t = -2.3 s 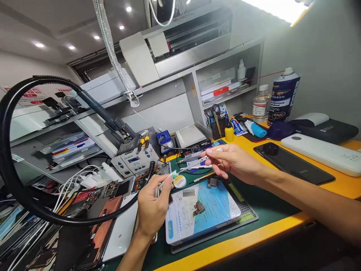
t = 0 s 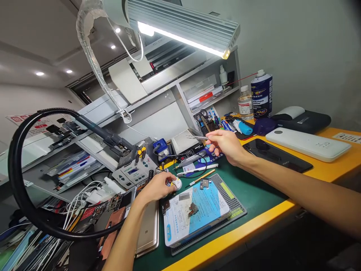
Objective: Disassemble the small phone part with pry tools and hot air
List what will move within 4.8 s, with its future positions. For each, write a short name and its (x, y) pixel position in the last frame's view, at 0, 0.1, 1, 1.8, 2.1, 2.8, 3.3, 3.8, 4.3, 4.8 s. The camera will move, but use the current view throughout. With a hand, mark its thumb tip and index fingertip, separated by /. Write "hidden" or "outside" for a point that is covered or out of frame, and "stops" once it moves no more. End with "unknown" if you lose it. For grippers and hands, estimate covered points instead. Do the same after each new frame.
gold-handled pry knife: (201, 178) (201, 178) (201, 178) (201, 178) (201, 178) (201, 178) (203, 175) (206, 162) (204, 168) (202, 175)
metal tweezers: (197, 137) (198, 137) (200, 136) (191, 176) (189, 178) stops
small crumpled white wipe: (177, 183) (176, 181) (175, 178) (171, 178) stops
left hand: (178, 184)/(175, 181) (177, 182)/(174, 179) (173, 176)/(172, 174) (157, 177)/(160, 175) (158, 179)/(162, 177) (169, 192)/(173, 194) (194, 214)/(192, 210) (189, 209)/(189, 209) stops
right hand: (208, 138)/(206, 136) (208, 138)/(207, 136) (207, 134)/(206, 135) (200, 171)/(199, 172) (200, 167)/(200, 168) (208, 179)/(211, 177) (207, 174)/(211, 174) (196, 155)/(202, 156) (191, 185)/(198, 187) (187, 192)/(197, 195)

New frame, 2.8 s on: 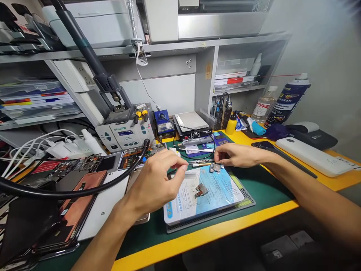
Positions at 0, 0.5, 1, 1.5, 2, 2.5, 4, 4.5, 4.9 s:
gold-handled pry knife: (203, 164) (208, 160) (232, 145) (223, 152) (218, 159) (218, 160) (214, 161) stops
left hand: (185, 166)/(188, 170) (207, 197)/(202, 191) (200, 190)/(200, 190) (196, 189)/(200, 187) (197, 191)/(199, 189) (196, 190)/(200, 188) stops
right hand: (218, 164)/(219, 163) (219, 159)/(220, 160) (232, 133)/(235, 137) (213, 165)/(217, 169) (206, 171)/(215, 177) (204, 170)/(213, 177) (201, 173)/(211, 177) (201, 173)/(209, 177) (200, 171)/(210, 174)

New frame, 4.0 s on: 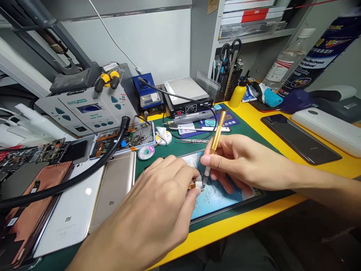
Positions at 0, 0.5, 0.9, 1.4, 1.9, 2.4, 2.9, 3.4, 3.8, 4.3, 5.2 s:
gold-handled pry knife: (215, 144) (219, 144) (211, 147) (213, 147) (212, 148) (209, 149) (207, 149) (206, 150) hidden hidden hidden

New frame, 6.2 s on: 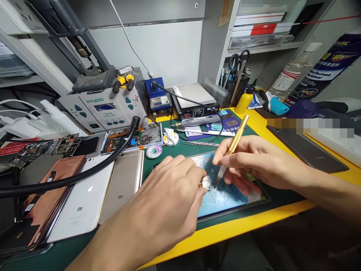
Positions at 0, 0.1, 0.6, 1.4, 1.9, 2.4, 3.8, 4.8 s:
right hand: (218, 160)/(218, 165) (220, 167)/(224, 170) (217, 171)/(222, 173) (212, 175)/(221, 174) (215, 179)/(220, 173) (217, 177)/(220, 173) (220, 178)/(224, 172) (220, 175)/(226, 172)

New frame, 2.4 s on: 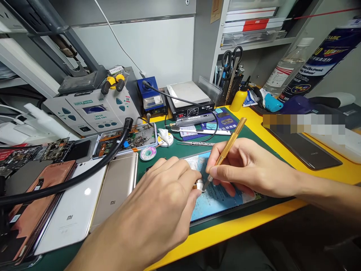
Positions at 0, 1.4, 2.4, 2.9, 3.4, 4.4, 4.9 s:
gold-handled pry knife: (227, 150) (228, 149) (230, 149) (229, 151) (231, 147) (236, 141) (249, 124)
left hand: (194, 189)/(205, 186) (194, 189)/(200, 184) (196, 192)/(200, 187) (196, 194)/(199, 186) (197, 195)/(204, 187) (191, 182)/(198, 184) (170, 156)/(176, 158)
right hand: (210, 179)/(213, 174) (213, 180)/(217, 173) (213, 176)/(219, 174) (214, 181)/(219, 175) (215, 174)/(219, 173) (216, 162)/(221, 165) (215, 142)/(219, 145)

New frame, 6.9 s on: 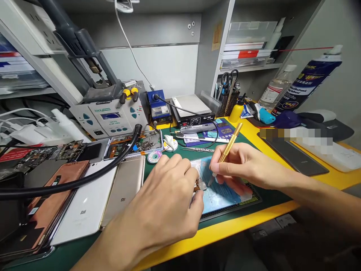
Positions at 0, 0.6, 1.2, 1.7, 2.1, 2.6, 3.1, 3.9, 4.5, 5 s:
left hand: (197, 190)/(196, 191) (195, 188)/(198, 190) (195, 187)/(200, 188) stops

